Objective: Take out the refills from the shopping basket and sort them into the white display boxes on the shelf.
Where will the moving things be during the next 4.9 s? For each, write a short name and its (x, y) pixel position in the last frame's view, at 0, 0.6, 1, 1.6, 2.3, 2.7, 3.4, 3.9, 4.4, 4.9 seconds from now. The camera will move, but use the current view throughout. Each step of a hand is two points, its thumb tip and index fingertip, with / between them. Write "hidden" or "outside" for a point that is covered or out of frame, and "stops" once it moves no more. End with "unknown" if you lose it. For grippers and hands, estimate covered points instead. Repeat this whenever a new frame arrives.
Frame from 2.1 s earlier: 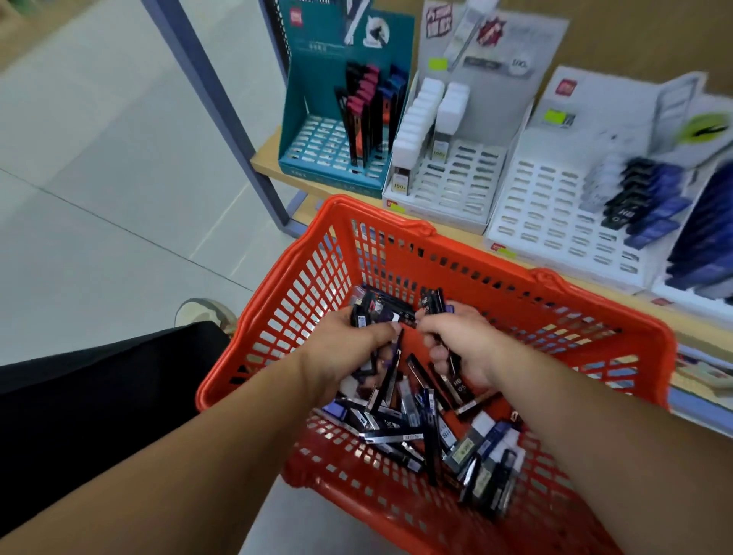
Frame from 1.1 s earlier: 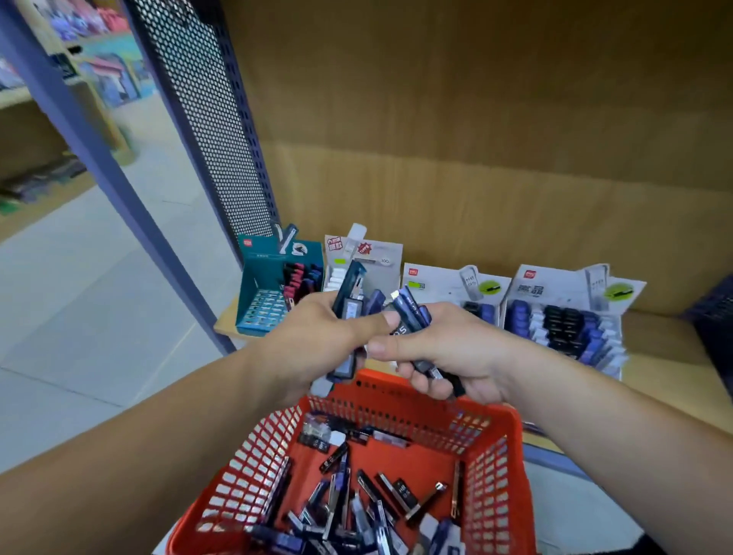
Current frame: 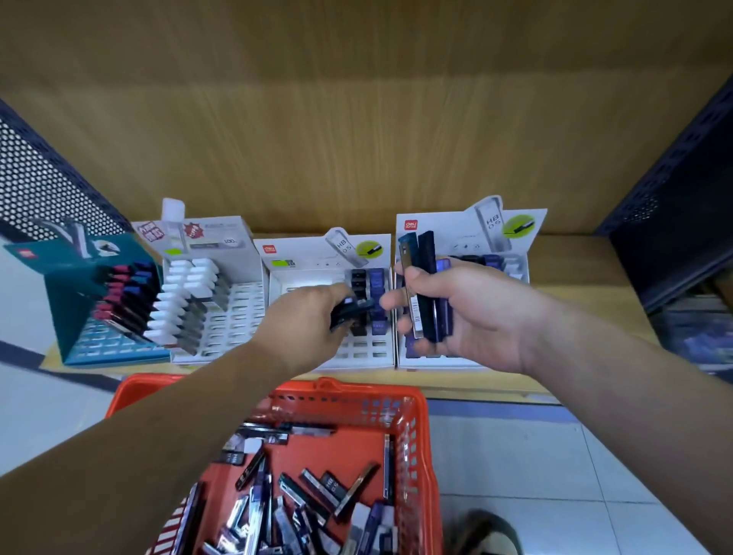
bunch of mixed lead refill cases: (350, 311) (326, 220) (378, 284) (323, 224) (379, 310) (384, 307) (394, 310) (310, 315) (239, 351) (242, 345)
bunch of dark lead refill cases: (425, 288) (389, 321) (401, 359) (429, 357) (449, 297) (453, 292) (454, 286) (434, 281) (346, 276) (366, 270)
purple lead refill case: (443, 298) (408, 305) (401, 336) (368, 279) (378, 336) stops
clear refill case with white cap: hidden hidden hidden hidden hidden hidden hidden (316, 366) (255, 400) (259, 351)
purple HB lead refill case: hidden hidden hidden hidden hidden hidden hidden (328, 314) (262, 327) (350, 304)
left hand: (346, 315)/(352, 308) (366, 247)/(351, 240) (385, 341)/(389, 310) (345, 260)/(346, 246) (364, 323)/(373, 313) (369, 316)/(379, 311) (376, 323)/(386, 312) (347, 297)/(356, 304) (270, 301)/(295, 319) (274, 308)/(300, 322)
right hand: (405, 274)/(395, 276) (371, 330)/(367, 337) (376, 397)/(368, 379) (434, 384)/(419, 378) (429, 309)/(430, 315) (430, 296)/(431, 312) (471, 222)/(421, 296) (381, 269)/(419, 302) (286, 295)/(320, 309) (324, 255)/(319, 275)

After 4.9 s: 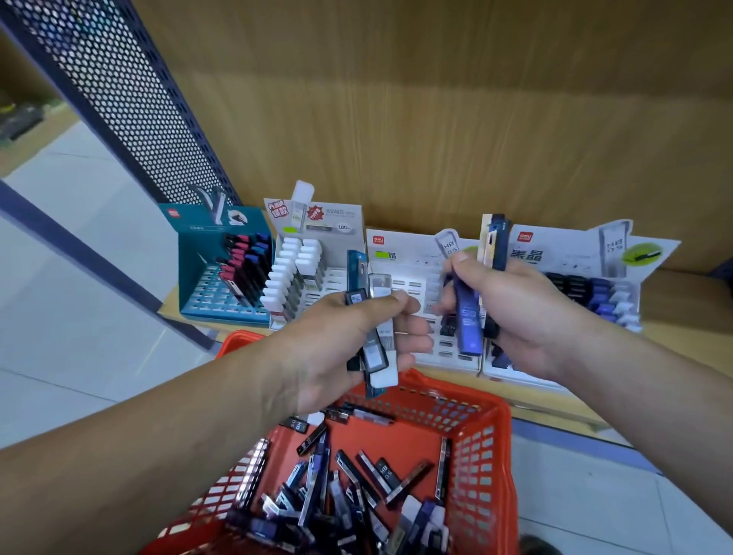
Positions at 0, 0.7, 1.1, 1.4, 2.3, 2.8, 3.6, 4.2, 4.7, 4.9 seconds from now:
bunch of mixed lead refill cases: (369, 324) (355, 301) (348, 288) (378, 285) (355, 328) (348, 328) (329, 331) (266, 323) (238, 299) (210, 288)
bunch of dark lead refill cases: (490, 275) (435, 291) (503, 266) (508, 276) (478, 286) (450, 307) (443, 287) (419, 273) (304, 281) (315, 245)
black lead refill case: (372, 349) (375, 321) (429, 283) (443, 301) (455, 324) (449, 333) (446, 334) hidden hidden hidden
clear refill case with white cap: (383, 332) (366, 323) (356, 318) (388, 299) (356, 346) (350, 340) (341, 329) (331, 309) (285, 297) (297, 294)
purple HB lead refill case: (467, 304) (436, 332) (493, 294) (498, 304) hidden hidden hidden (415, 309) hidden hidden
left hand: (405, 296)/(421, 312) (398, 249)/(406, 288) (411, 267)/(384, 275) (425, 295)/(417, 302) (406, 302)/(380, 335) (382, 300)/(383, 315) (352, 289)/(369, 310) (295, 286)/(323, 302) (267, 283)/(278, 293) (230, 245)/(249, 272)
right hand: (451, 254)/(439, 272) (382, 321)/(397, 323) (449, 275)/(448, 275) (457, 257)/(452, 285) (462, 310)/(477, 316) (446, 324)/(456, 324) (432, 308)/(451, 310) (365, 267)/(366, 290) (284, 319)/(283, 308) (291, 274)/(292, 268)

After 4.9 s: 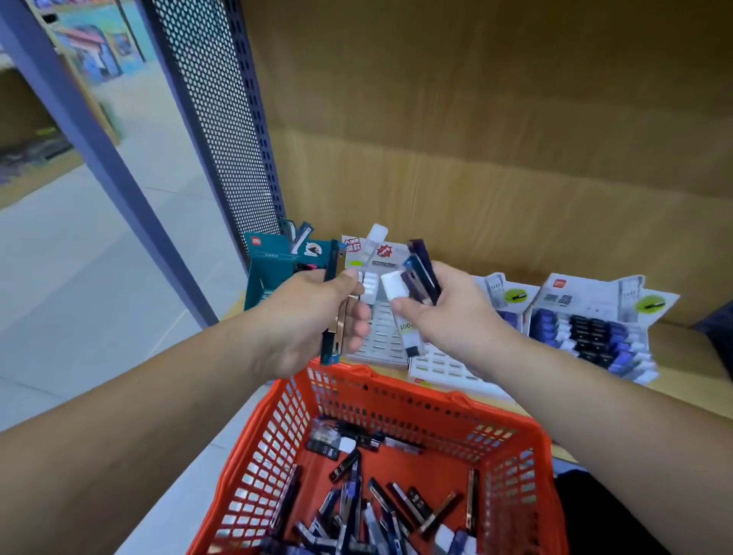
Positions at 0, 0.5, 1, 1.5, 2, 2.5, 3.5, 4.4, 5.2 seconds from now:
bunch of mixed lead refill cases: (333, 303) (297, 346) (291, 343) (284, 335) (266, 338) (261, 298) (290, 270) (272, 266) hidden
bunch of dark lead refill cases: (421, 275) (397, 276) (373, 288) (374, 288) (381, 277) (291, 246) (318, 250) (316, 248) (330, 249)
clear refill case with white cap: (403, 312) (368, 301) (361, 306) (361, 307) (360, 305) hidden hidden hidden hidden
left hand: (356, 270)/(364, 292) (321, 323)/(319, 329) (311, 326)/(315, 333) (305, 316)/(310, 321) (284, 322)/(286, 325) (265, 313)/(272, 310) (301, 282)/(300, 276) (291, 272)/(285, 280) (263, 287)/(283, 296)
right hand: (396, 296)/(402, 291) (372, 291)/(382, 294) (373, 303)/(373, 302) (369, 304)/(372, 304) (361, 291)/(373, 290) (275, 271)/(297, 265) (307, 264)/(311, 266) (302, 263)/(312, 265) (309, 261)/(315, 267)

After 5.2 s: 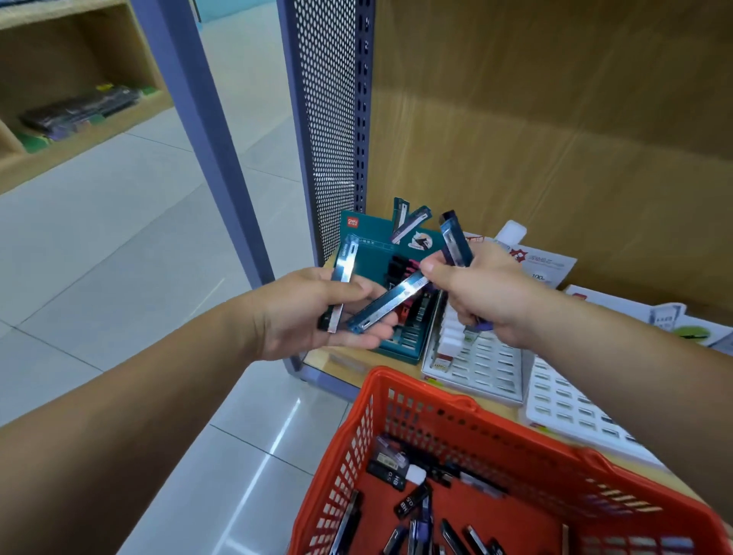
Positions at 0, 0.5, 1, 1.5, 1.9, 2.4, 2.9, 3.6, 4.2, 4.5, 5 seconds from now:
bunch of dark lead refill cases: (458, 249) (454, 260) (463, 267) (480, 238) (457, 262) (435, 276) (431, 280) (449, 275) (441, 288) (433, 292) (415, 292)
slim teal lead refill case: (387, 302) (392, 292) (415, 275) (433, 298) (423, 300) (414, 309) (415, 310) (427, 319) (416, 317) stops
slim teal lead refill case: (340, 285) (345, 256) (365, 228) (397, 257) (383, 288) (386, 288) (393, 293) (426, 306) (417, 309) (413, 314) (411, 321)
left hand: (369, 292)/(390, 305) (361, 293)/(379, 295) (405, 262)/(398, 268) (417, 264)/(410, 277) (394, 277)/(394, 289) (388, 287)/(384, 288) (393, 294)/(387, 294) (383, 324)/(378, 314) (386, 351)/(388, 325) stops
right hand: (426, 263)/(435, 272) (437, 285)/(428, 282) (426, 297)/(435, 297) (451, 268)/(465, 274) (440, 286)/(452, 286) (423, 299)/(440, 301) (422, 309)/(441, 306) (434, 292)/(449, 301) (422, 299)/(432, 299) (421, 300)/(423, 293) (427, 304)/(413, 288)

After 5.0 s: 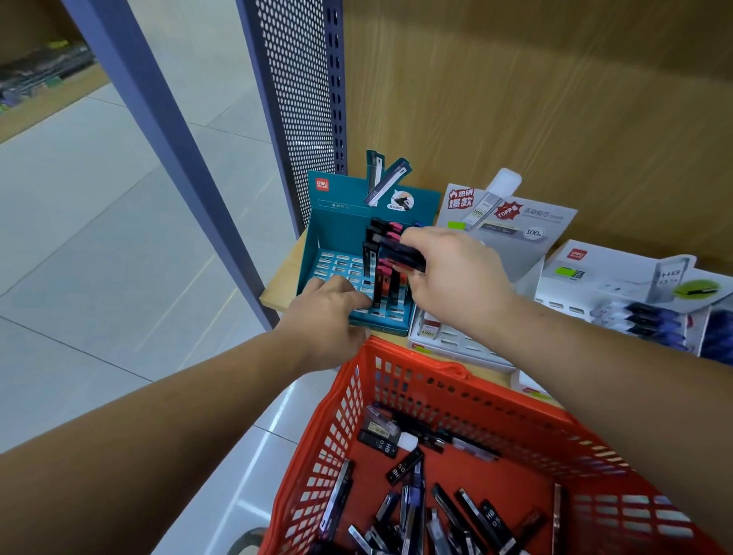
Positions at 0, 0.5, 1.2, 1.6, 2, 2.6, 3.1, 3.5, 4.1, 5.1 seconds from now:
bunch of dark lead refill cases: (399, 253) (459, 264) (593, 338) (546, 325) (505, 324) (503, 317) (510, 317) (513, 315) hidden hidden
slim teal lead refill case: hidden (454, 270) (587, 332) (534, 311) (388, 270) (408, 281) (408, 290) (408, 293) hidden (413, 299)
slim dark lead refill case: hidden hidden hidden hidden (512, 305) (507, 282) (513, 281) (514, 276) (509, 294) (466, 274)
purple HB lead refill case: hidden (462, 304) (572, 352) (543, 355) (506, 334) (504, 325) (512, 326) (514, 325) (511, 344) (552, 262)
left hand: (371, 322)/(375, 293) (367, 312)/(366, 293) (515, 252)/(517, 286) (520, 297)/(497, 302) (375, 221)/(355, 235) (394, 271)/(398, 263) (393, 292)/(402, 288) (399, 282)/(404, 281) (501, 245)/(470, 296) (410, 239)/(407, 278)
right hand: (411, 266)/(396, 249) (414, 258)/(431, 269) (517, 339)/(543, 370) (476, 348)/(501, 357) (474, 292)/(462, 334) (495, 277)/(462, 319) (501, 275)/(468, 320) (502, 274)/(468, 318) (481, 316)/(487, 335) (506, 288)/(507, 284)

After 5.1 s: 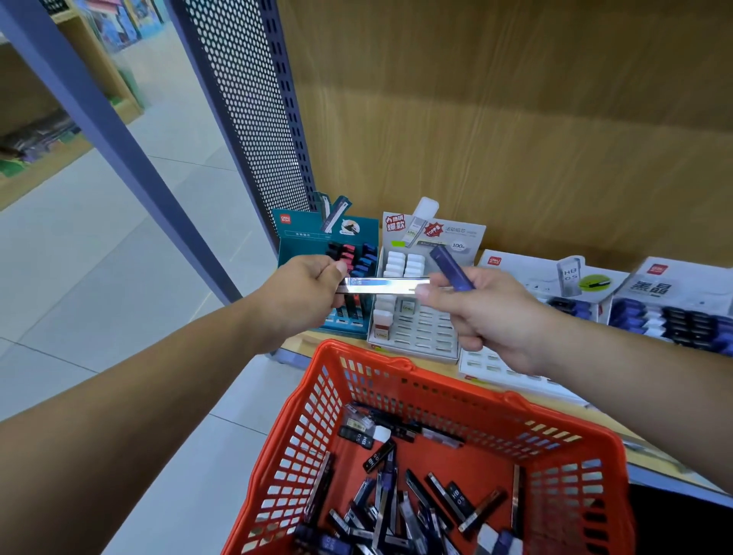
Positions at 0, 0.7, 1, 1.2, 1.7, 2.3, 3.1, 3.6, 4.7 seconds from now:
slim dark lead refill case: (384, 285) (356, 301) (348, 302) (342, 303) stops
purple HB lead refill case: (452, 271) (356, 270) (353, 277) (343, 283) (364, 291) (622, 352) outside outside hidden
left hand: (344, 260)/(346, 291) (320, 339)/(331, 312) (327, 342)/(335, 311) (329, 347)/(337, 317) (340, 301)/(337, 269) (618, 388)/(574, 402) (645, 423)/(651, 396) (647, 434)/(640, 404) (379, 524)/(372, 504)
right hand: (416, 294)/(424, 290) (347, 281)/(360, 284) (344, 290)/(358, 295) (339, 293)/(351, 297) (380, 310)/(386, 300) (644, 333)/(647, 337) outside outside (454, 517)/(488, 507)

